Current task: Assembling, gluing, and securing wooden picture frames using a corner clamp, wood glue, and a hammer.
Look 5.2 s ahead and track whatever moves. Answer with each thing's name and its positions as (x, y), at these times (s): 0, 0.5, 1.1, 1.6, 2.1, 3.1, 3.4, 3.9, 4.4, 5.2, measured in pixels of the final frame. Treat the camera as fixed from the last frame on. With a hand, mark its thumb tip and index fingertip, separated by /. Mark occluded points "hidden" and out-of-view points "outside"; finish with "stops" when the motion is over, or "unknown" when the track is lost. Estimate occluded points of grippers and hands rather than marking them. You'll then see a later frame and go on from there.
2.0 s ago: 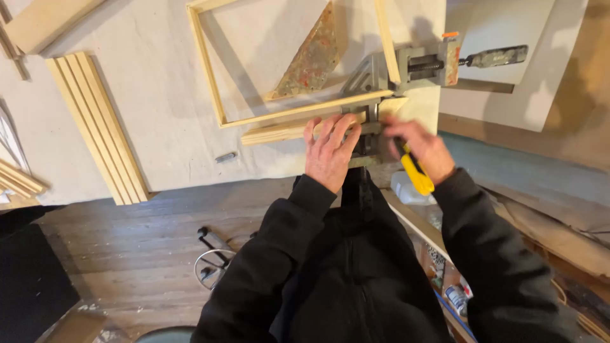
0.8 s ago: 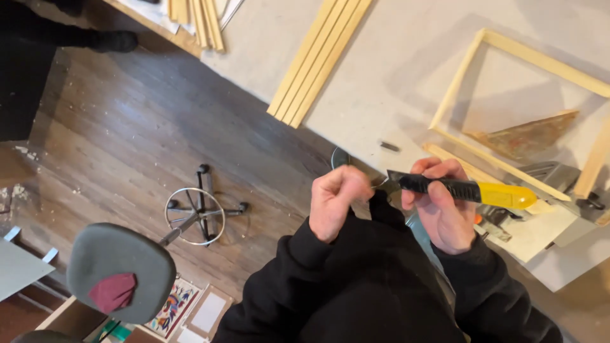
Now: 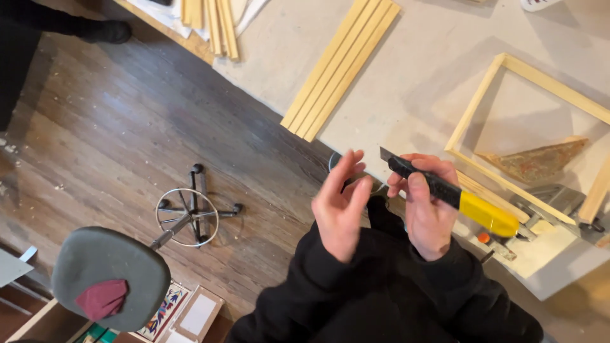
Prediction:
yellow and black utility knife: (454, 196) (429, 98) (426, 33) stops
rectangular wooden picture frame: (539, 143) (539, 143) (539, 143) (576, 118) (564, 122) (578, 122) (578, 117) (577, 114) (576, 121) (558, 118)
rusty triangular metal plate: (537, 162) (537, 162) (537, 162) (537, 162) (537, 162) (591, 146) outside (601, 172) (607, 183) (585, 181)
mitred wooden spacer strip: (496, 200) (496, 200) (496, 200) (496, 200) (496, 200) (496, 200) (496, 200) (496, 200) (519, 178) (509, 176)
left hand: (362, 180)/(354, 154) (275, 158)/(285, 174) (380, 171)/(380, 155) (449, 110)/(446, 89) (428, 106)/(428, 90) (537, 140)/(552, 120) (575, 166)/(594, 145) (555, 163)/(569, 145) (480, 180)/(517, 156) (473, 164)/(501, 158)
right hand: (415, 177)/(418, 166) (417, 122)/(428, 115) (462, 120)/(469, 92) outside outside outside outside outside (572, 205)/(581, 164) (562, 198)/(562, 168)

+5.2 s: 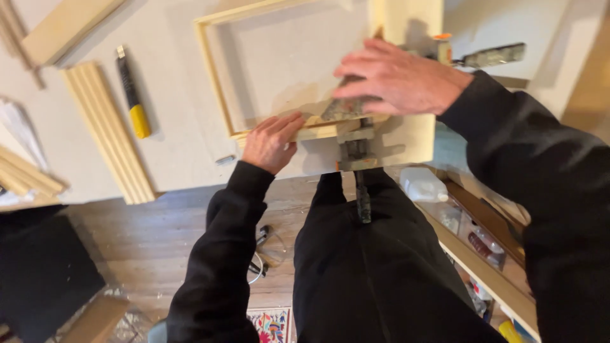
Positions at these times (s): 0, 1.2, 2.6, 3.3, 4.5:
rectangular wooden picture frame: (294, 63) (301, 57) (297, 58) (299, 59) (299, 51)
rusty triangular metal plate: (348, 103) (361, 88) (367, 72) (367, 76) (376, 57)
mitred wooden spacer strip: (315, 131) (335, 127) (343, 121) (343, 124) (320, 126)
left hand: (289, 140)/(301, 120) (348, 145)/(365, 124) (344, 138)/(367, 117) (348, 137)/(365, 119) (381, 128)/(391, 97)
right hand: (366, 117)/(337, 97) (369, 108)/(344, 90) (370, 208)/(372, 196) (376, 205)/(357, 199) outside

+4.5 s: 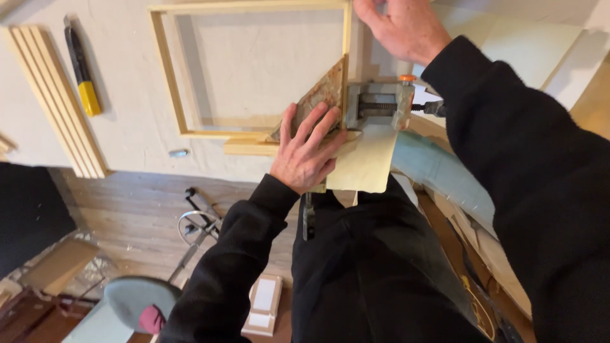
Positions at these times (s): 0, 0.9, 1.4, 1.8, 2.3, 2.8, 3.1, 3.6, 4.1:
rectangular wooden picture frame: (257, 71) (259, 61) (255, 73) (252, 71) (261, 78) (259, 74) (258, 72) (250, 77) (244, 72)
paint-stained clamp screw handle: (437, 109) (452, 106) (437, 115) (442, 106) (445, 112) (443, 111) (438, 112) (441, 104) (395, 138)
left hand: (331, 158)/(343, 133) (329, 157)/(340, 130) (329, 158)/(338, 132) (331, 157)/(340, 132) (334, 157)/(343, 132) (334, 157)/(341, 132) (333, 155)/(341, 131) (333, 153)/(340, 128) (323, 154)/(331, 127)
right hand: (357, 0)/(369, 12) (439, 119)/(443, 88) (446, 119)/(452, 96) (454, 108)/(455, 88) (459, 107)/(458, 93) (465, 97)/(459, 89) (445, 99)/(449, 98) (431, 96)/(447, 93) (378, 203)/(364, 207)

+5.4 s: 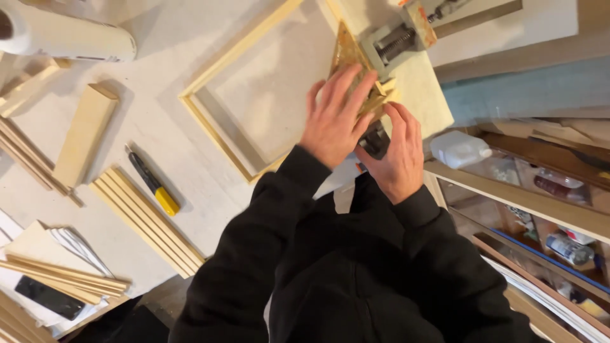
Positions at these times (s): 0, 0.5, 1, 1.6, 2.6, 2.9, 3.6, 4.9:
rectangular wooden picture frame: (281, 84) (290, 81) (292, 86) (290, 88) (294, 84) (297, 84) (308, 91) (305, 96)
rusty triangular metal plate: (350, 65) (356, 77) (356, 77) (356, 77) (356, 77) (352, 77) (354, 81) (350, 86)
mitred wooden spacer strip: (374, 103) (346, 128) (344, 132) (342, 137) (347, 135) (365, 132) (352, 143) (323, 151)
black clamp screw handle: (412, 196) (412, 196) (412, 196) (412, 196) (412, 196) (412, 196) (412, 196) (408, 216)
left hand: (365, 112)/(363, 77) (305, 141)/(312, 133) (304, 143)/(310, 136) (302, 146)/(308, 140) (316, 142)/(324, 120) (344, 143)/(369, 119) (348, 149)/(374, 119) (348, 158)/(374, 124)
right hand: (356, 148)/(387, 103) (355, 147)/(388, 104) (356, 147)/(382, 113) (353, 151)/(376, 116) (373, 108)/(386, 104) (380, 111)/(385, 110) (388, 143)/(389, 123) (397, 224)/(397, 209)

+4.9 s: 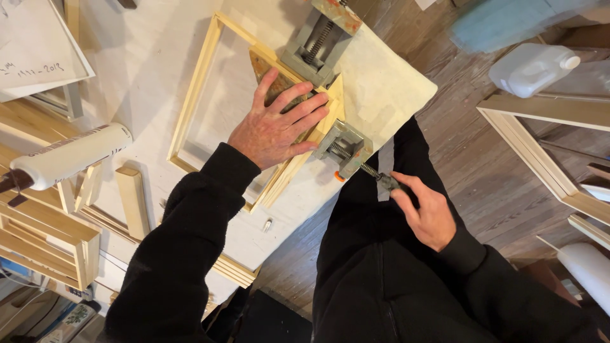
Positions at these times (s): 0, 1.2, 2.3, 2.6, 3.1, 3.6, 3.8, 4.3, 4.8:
rectangular wooden picture frame: (246, 112) (247, 115) (224, 120) stops
rusty triangular metal plate: (276, 88) (274, 85) (255, 79) (258, 84) (260, 122) stops
black clamp screw handle: (395, 187) (387, 185) (370, 190) stops
left hand: (317, 149)/(326, 107) (315, 148)/(322, 109) (323, 112)/(316, 78) (319, 108)/(315, 82) (344, 135)/(307, 118) (386, 239)/(354, 196) (381, 266)/(353, 216) (345, 330)/(316, 277) outside
right hand: (396, 193)/(393, 176) (370, 190)/(389, 181) (389, 117)/(390, 96) (403, 123)/(402, 99) (402, 99)/(389, 94) (464, 227)/(349, 260) (383, 276)/(302, 287) outside/(313, 342) outside

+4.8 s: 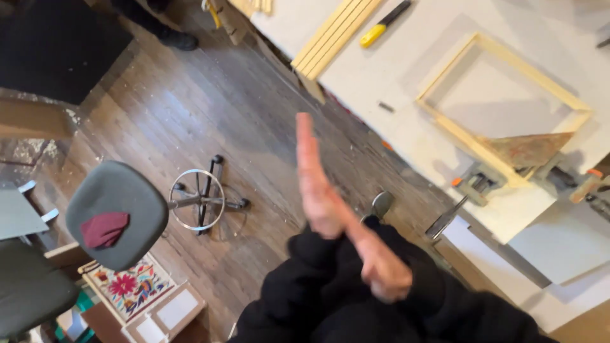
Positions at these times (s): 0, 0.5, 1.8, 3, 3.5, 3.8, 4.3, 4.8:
left hand: (319, 175)/(309, 124) (422, 223)/(422, 184) (385, 177)/(390, 175) (379, 210)/(383, 208) (342, 204)/(350, 198) (351, 207)/(357, 201) (359, 204)/(368, 202) (362, 220)/(368, 214)
right hand: (403, 263)/(345, 192) (431, 148)/(420, 113) (401, 180)/(395, 166) unknown

